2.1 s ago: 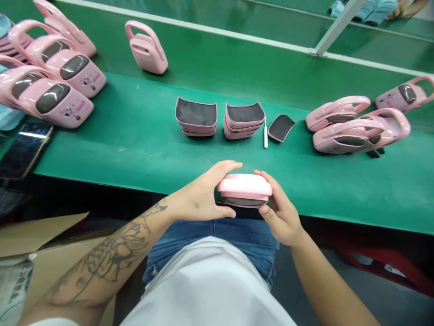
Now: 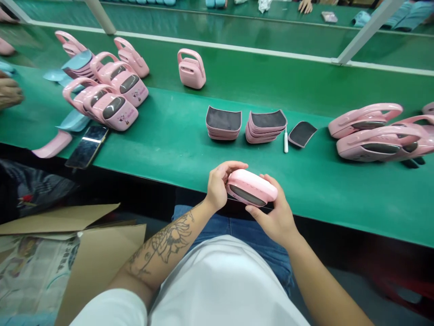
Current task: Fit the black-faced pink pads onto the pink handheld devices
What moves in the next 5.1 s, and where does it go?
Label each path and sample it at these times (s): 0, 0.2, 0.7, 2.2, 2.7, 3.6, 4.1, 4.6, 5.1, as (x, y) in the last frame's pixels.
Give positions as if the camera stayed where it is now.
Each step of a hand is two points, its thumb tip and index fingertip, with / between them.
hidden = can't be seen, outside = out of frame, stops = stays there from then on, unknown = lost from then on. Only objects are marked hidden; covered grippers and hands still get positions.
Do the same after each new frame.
pink handheld device with handle: (251, 188) (253, 189) (270, 191) (293, 77) (311, 70) stops
pink handheld device with handle: (192, 70) (192, 70) (192, 70) (192, 70) (192, 70) (192, 70) (192, 70) (192, 70) (212, 67)
black-faced pink pad: (267, 120) (267, 120) (267, 120) (267, 120) (261, 121) (252, 153) (247, 163) (269, 164) (262, 161)
left hand: (225, 163)/(246, 167) (231, 166)/(251, 171) (260, 185)/(266, 167) (200, 139)/(202, 136) (202, 138)/(205, 138) (227, 158)/(230, 145) (233, 178)/(241, 173) (197, 100)/(187, 89) (227, 82)/(201, 62)
right hand: (246, 206)/(264, 177) (248, 209)/(263, 179) (281, 204)/(267, 190) (289, 82)/(299, 81) (271, 109)/(269, 110) (282, 144)/(273, 152) (228, 186)/(259, 144) (279, 168)/(261, 154) (275, 164)/(261, 152)

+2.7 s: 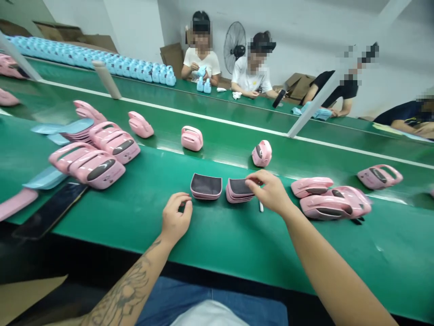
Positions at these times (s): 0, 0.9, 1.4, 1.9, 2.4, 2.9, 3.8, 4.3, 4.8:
pink handheld device with handle: (192, 139) (192, 139) (192, 139) (192, 139) (202, 138) (166, 180) (216, 248) (222, 250) (227, 244)
black-faced pink pad: (241, 187) (234, 225) (231, 232) (251, 231) (245, 227) (240, 236) (228, 253) (235, 256) (240, 251)
left hand: (190, 201)/(192, 201) (212, 232)/(215, 214) (218, 255)/(225, 251) (188, 173)/(181, 163) (214, 148)/(193, 133) (154, 179)/(171, 167) (221, 283)/(218, 221) (236, 280)/(227, 221) (242, 267)/(230, 220)
right hand: (248, 180)/(246, 179) (257, 227)/(251, 229) (213, 260)/(240, 214) (259, 241)/(243, 221) (255, 233)/(243, 218) (249, 250)/(236, 222) (218, 276)/(233, 227) (221, 284)/(240, 229) (228, 275)/(240, 225)

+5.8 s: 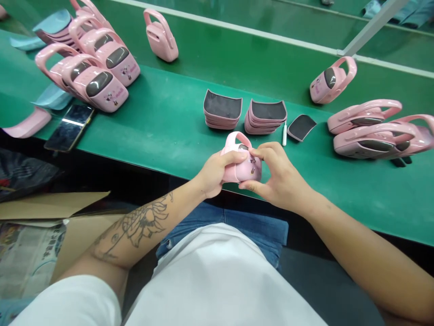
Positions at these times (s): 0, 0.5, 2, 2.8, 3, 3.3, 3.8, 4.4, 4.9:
pink handheld device with handle: (241, 159) (237, 158) (223, 153) (226, 175) (226, 173) (215, 172) (234, 171) (326, 79) (304, 76)
black-faced pink pad: (248, 168) (244, 163) (225, 160) (223, 189) (223, 188) (209, 185) (231, 187) (309, 90) (294, 83)
left hand: (247, 153)/(251, 152) (239, 144)/(248, 146) (208, 149)/(227, 144) (195, 152)/(223, 158) (197, 149)/(223, 157) (183, 139)/(213, 152) (209, 145)/(230, 154) (197, 104)/(190, 88) (203, 104)/(200, 99)
right hand: (242, 186)/(247, 151) (248, 178)/(248, 152) (244, 165)/(230, 162) (223, 196)/(237, 164) (223, 197)/(240, 163) (214, 201)/(234, 160) (236, 183)/(245, 156) (324, 81)/(333, 84) (307, 74)/(317, 74)

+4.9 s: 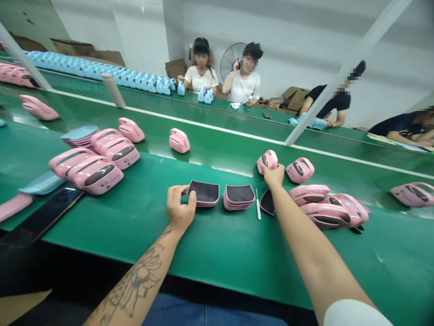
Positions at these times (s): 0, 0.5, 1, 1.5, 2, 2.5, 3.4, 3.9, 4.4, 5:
pink handheld device with handle: (267, 162) (278, 171) stops
pink handheld device with handle: (179, 140) (179, 140) (179, 140) (179, 140) (182, 137) (184, 232) (214, 245) (214, 242) (213, 239) (217, 246)
black-faced pink pad: (262, 166) (272, 175) stops
black-faced pink pad: (204, 191) (191, 192) (231, 225) (229, 229) (242, 221) (231, 232) (225, 254) (225, 250) (221, 247) (225, 251)
left hand: (192, 192)/(190, 188) (175, 195)/(174, 191) (208, 226)/(213, 218) (185, 163)/(172, 153) (179, 134)/(181, 134) (179, 245)/(187, 214) (219, 274)/(215, 220) (221, 273)/(217, 217) (214, 248)/(217, 221) (217, 242)/(225, 229)
right hand: (268, 163)/(275, 162) (228, 218)/(225, 208) (253, 209)/(217, 205) (251, 206)/(211, 210) (265, 201)/(222, 200) (241, 234)/(226, 212) (211, 274)/(229, 226) (217, 272)/(229, 224) (215, 272)/(225, 226) (221, 273)/(223, 239)

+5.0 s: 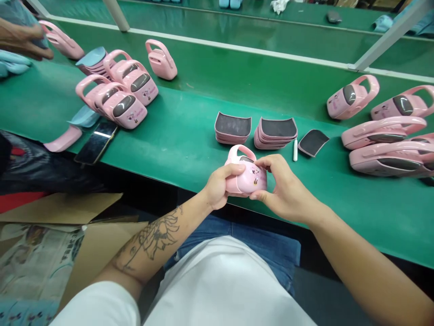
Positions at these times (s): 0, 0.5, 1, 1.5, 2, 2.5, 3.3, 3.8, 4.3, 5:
pink handheld device with handle: (245, 172) (237, 168) (234, 172) (229, 174) (231, 184) (233, 185) (271, 187) (326, 84) (308, 93) (343, 78)
black-faced pink pad: (252, 178) (239, 171) (236, 175) (225, 191) (225, 198) (228, 199) (285, 127) (312, 94) (299, 100) (328, 87)
left hand: (245, 167)/(253, 160) (223, 158)/(243, 155) (220, 161)/(241, 157) (204, 157)/(221, 159) (196, 159)/(223, 165) (201, 161)/(227, 164) (246, 173)/(266, 161) (219, 132)/(215, 110) (222, 136)/(226, 135) (222, 136)/(225, 134)
right hand: (248, 195)/(252, 166) (262, 171)/(249, 185) (256, 172)/(232, 181) (230, 203)/(240, 169) (231, 207)/(241, 173) (233, 205)/(246, 175) (259, 200)/(274, 175) (316, 89)/(328, 89) (306, 96)/(327, 93) (247, 156)/(239, 153)

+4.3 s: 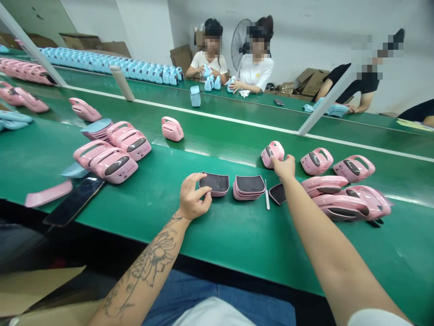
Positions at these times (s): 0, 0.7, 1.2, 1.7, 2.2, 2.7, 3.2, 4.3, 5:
pink handheld device with handle: (273, 155) (287, 157) stops
pink handheld device with handle: (172, 129) (172, 129) (172, 129) (172, 129) (172, 129) (182, 130) (170, 167) (229, 238) (226, 235)
black-faced pink pad: (267, 158) (280, 161) stops
black-faced pink pad: (215, 182) (215, 182) (216, 182) (228, 195) (240, 207) (233, 215) (244, 207) (239, 242) (233, 239)
left hand: (208, 192)/(211, 191) (208, 193)/(210, 192) (206, 192)/(209, 192) (225, 208)/(225, 206) (206, 192)/(208, 187) (191, 134)/(178, 129) (157, 167)/(171, 160) (235, 255)/(229, 209) (229, 244)/(226, 210)
right hand: (272, 157)/(285, 154) (230, 213)/(222, 210) (228, 211)/(222, 208) (250, 194)/(220, 195) (256, 190)/(226, 192) (246, 201)/(220, 203) (266, 193)/(231, 197) (230, 259)/(243, 224) (223, 256)/(242, 219)

